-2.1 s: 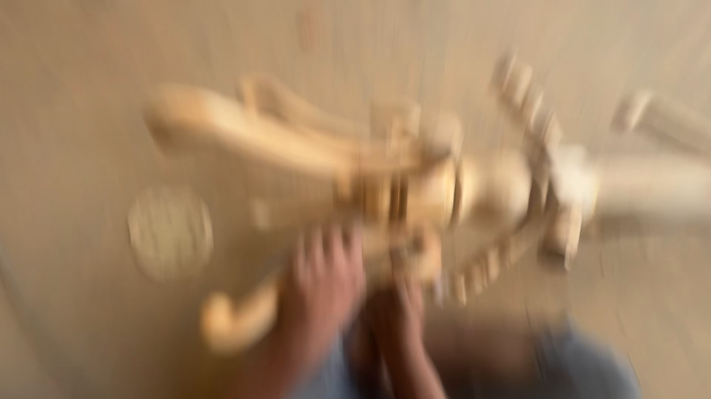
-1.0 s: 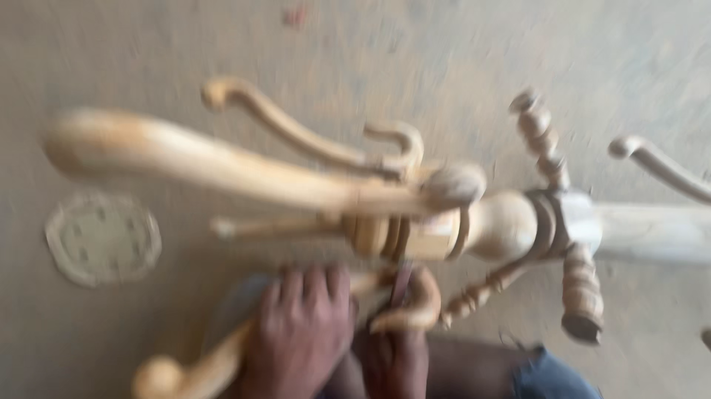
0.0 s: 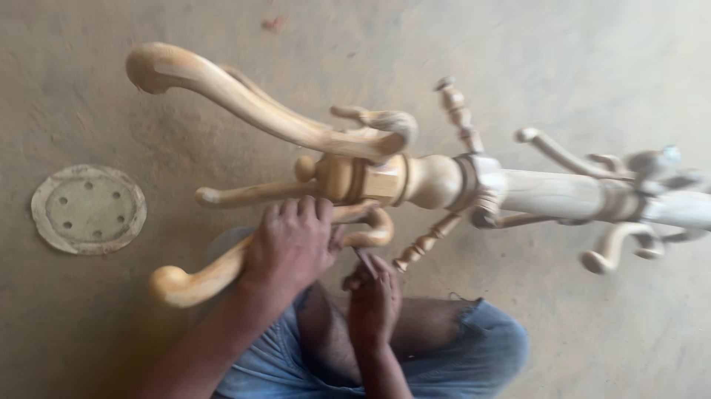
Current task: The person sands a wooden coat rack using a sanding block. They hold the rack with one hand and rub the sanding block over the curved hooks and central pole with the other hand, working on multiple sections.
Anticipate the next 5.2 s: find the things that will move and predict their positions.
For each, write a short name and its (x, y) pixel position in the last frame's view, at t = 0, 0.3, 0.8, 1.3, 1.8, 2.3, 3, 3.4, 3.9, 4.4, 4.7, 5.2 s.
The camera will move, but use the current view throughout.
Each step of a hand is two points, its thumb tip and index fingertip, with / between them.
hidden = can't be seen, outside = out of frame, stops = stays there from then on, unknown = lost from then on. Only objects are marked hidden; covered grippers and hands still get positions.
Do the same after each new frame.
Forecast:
wooden coat rack: (550, 194) (526, 200) (497, 180) (508, 182) (510, 186) (514, 181) (556, 196) (560, 196) (553, 192) (547, 188) (549, 190) (550, 201)
thin dark sanding block: (366, 263) (325, 196) hidden hidden hidden hidden (389, 251) (378, 190) (397, 199) (390, 201) (412, 237) (448, 276)
left hand: (338, 231)/(312, 213) (313, 227)/(300, 178) (298, 188)/(295, 150) (290, 187)/(285, 145) (296, 224)/(275, 170) (300, 220)/(277, 166) (327, 217)/(315, 185) (325, 215)/(325, 188) (336, 226)/(330, 199) (330, 228)/(330, 208) (329, 236)/(326, 212) (317, 215)/(304, 199)
right hand: (378, 272)/(371, 260) (327, 216)/(330, 206) (304, 188)/(302, 187) (301, 185)/(298, 183) (295, 203)/(295, 197) (308, 205)/(300, 204) (389, 263)/(386, 257) (395, 187)/(392, 180) (408, 203)/(406, 195) (399, 204)/(398, 196) (414, 238)/(412, 234) (442, 288)/(454, 272)

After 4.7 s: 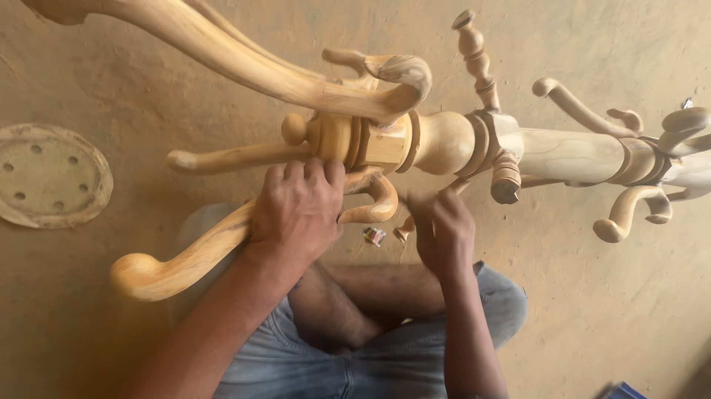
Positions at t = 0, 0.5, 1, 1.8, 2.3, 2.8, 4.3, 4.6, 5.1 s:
wooden coat rack: (569, 155) (565, 165) (558, 142) (543, 127) (535, 125) (552, 136) (557, 83) (564, 61) (524, 50)
thin dark sanding block: (413, 203) (448, 239) (417, 234) (416, 240) (497, 260) (609, 179) hidden hidden (566, 123)
left hand: (326, 203)/(322, 178) (313, 180)/(297, 163) (333, 125)/(289, 101) (316, 151)/(311, 138) (310, 169)/(302, 149) (322, 171)/(311, 153) (317, 145)/(293, 128) (312, 122)/(291, 106) (279, 83)/(262, 94)
right hand: (415, 204)/(414, 200) (441, 251)/(454, 235) (408, 241)/(409, 229) (412, 240)/(416, 238) (486, 254)/(500, 245) (573, 172)/(616, 164) (612, 42)/(620, 17) (652, 68)/(676, 40) (572, 102)/(550, 101)

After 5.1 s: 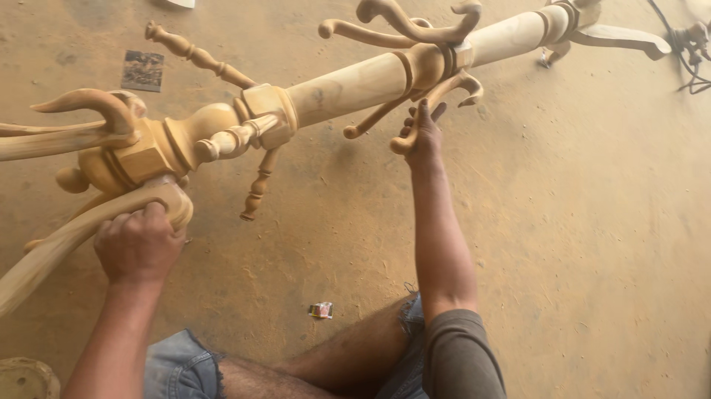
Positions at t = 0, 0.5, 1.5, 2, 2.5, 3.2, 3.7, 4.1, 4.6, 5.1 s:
wooden coat rack: (347, 89) (345, 104) (345, 129) (361, 109) (354, 109) (357, 111) (339, 106) (346, 115) (326, 111) (257, 92)
thin dark sanding block: (435, 114) (432, 139) (421, 173) (436, 140) (443, 137) (453, 133) (430, 142) (412, 149) (245, 184) (178, 128)
left hand: (172, 209)/(160, 224) (165, 228)/(143, 233) (153, 182)/(131, 180) (171, 142)/(168, 139) (163, 156)/(156, 145) (200, 167)/(155, 162) (201, 152)/(162, 151) (210, 176)/(172, 177) (144, 164)/(112, 177) (135, 141)/(106, 151)
right hand: (425, 98)/(415, 107) (417, 126)/(411, 132) (406, 157)/(405, 161) (417, 126)/(413, 128) (409, 126)/(409, 127) (445, 121)/(431, 117) (428, 149)/(425, 148) (421, 148)/(402, 149) (254, 177)/(244, 164) (192, 124)/(186, 120)

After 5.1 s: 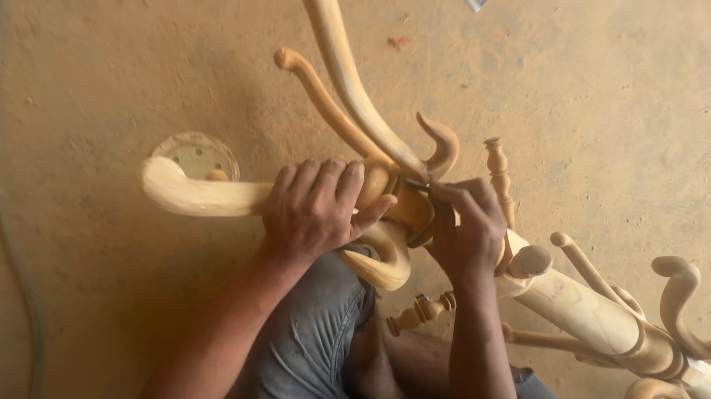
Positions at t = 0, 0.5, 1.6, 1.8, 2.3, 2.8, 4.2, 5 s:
wooden coat rack: (578, 313) (563, 303) (576, 314) (575, 312) (573, 311) (571, 303) (586, 331) (579, 327)
thin dark sanding block: (420, 186) (429, 197) (397, 178) (418, 193) (440, 203) (426, 199) (419, 187) (389, 187)
left hand: (389, 199)/(348, 167) (386, 194)/(351, 168) (380, 189)/(346, 167) (382, 192)/(347, 168) (375, 184)/(338, 199) (365, 185)/(331, 207) (395, 175)/(392, 173) (361, 189)/(370, 182)
right hand: (436, 193)/(436, 188) (444, 202)/(441, 197) (421, 193)/(418, 184) (417, 198)/(423, 191) (449, 209)/(449, 208) (435, 194)/(437, 189) (431, 192)/(441, 190) (417, 192)/(426, 189)

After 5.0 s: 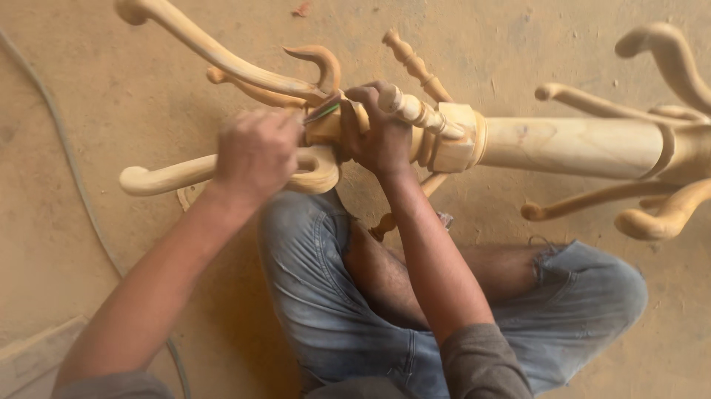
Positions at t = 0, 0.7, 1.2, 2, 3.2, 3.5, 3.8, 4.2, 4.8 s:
wooden coat rack: (569, 146) (556, 140) (552, 131) (542, 128) (564, 139) (570, 140) (571, 134) (568, 140) (556, 136)
thin dark sanding block: (321, 111) (348, 99) (348, 96) (278, 98) hidden hidden hidden (318, 89) (336, 61)
left hand: (297, 123)/(302, 115) (338, 107)/(328, 98) (320, 95)/(325, 87) (251, 98)/(266, 93) (359, 116)/(353, 113) (341, 121)/(339, 111) (332, 112)/(333, 94) (292, 87)/(292, 88) (308, 49)/(311, 60)
right hand: (345, 103)/(350, 95) (349, 98)/(354, 98) (355, 96)/(363, 101) (360, 102)/(372, 102) (376, 97)/(377, 79) (367, 103)/(375, 82) (370, 86)/(373, 66) (362, 97)/(372, 79) (367, 87)/(375, 71)

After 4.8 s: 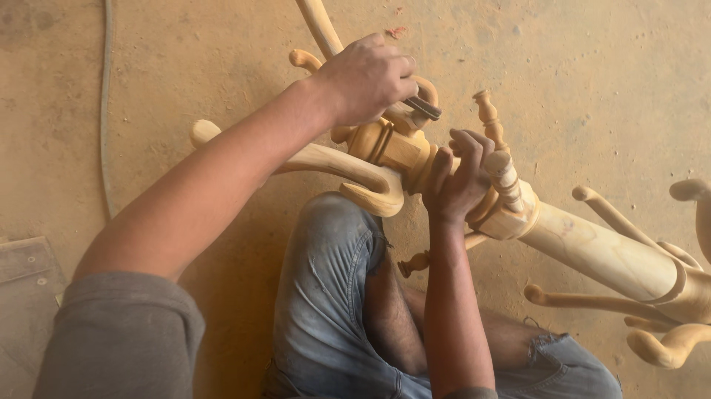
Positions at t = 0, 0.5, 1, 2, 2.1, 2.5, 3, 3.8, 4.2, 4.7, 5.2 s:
wooden coat rack: (600, 255) (596, 252) (597, 247) (601, 245) (601, 248) (603, 248) (601, 249) (615, 244) (609, 241) (642, 250) (636, 253)
thin dark sanding block: (420, 105) (444, 126) (432, 111) (440, 107) (429, 97) (429, 95) (469, 110) (439, 92) (454, 98) (453, 73) (489, 118)
left hand: (400, 85)/(397, 95) (425, 80)/(430, 88) (410, 19)/(396, 26) (430, 23)/(416, 45) (426, 25)/(418, 42) (446, 33)/(422, 52) (450, 34)/(414, 70) (448, 24)/(421, 55) (450, 7)/(427, 44) outside/(451, 22) outside/(448, 26)
right hand: (443, 141)/(454, 130) (441, 132)/(454, 114) (438, 121)/(437, 95) (450, 115)/(442, 100) (440, 128)/(439, 105) (451, 121)/(445, 112) (486, 132)/(479, 128) (462, 104)/(456, 101) (464, 96)/(453, 94) (468, 85)/(463, 74) (502, 146)/(497, 118)

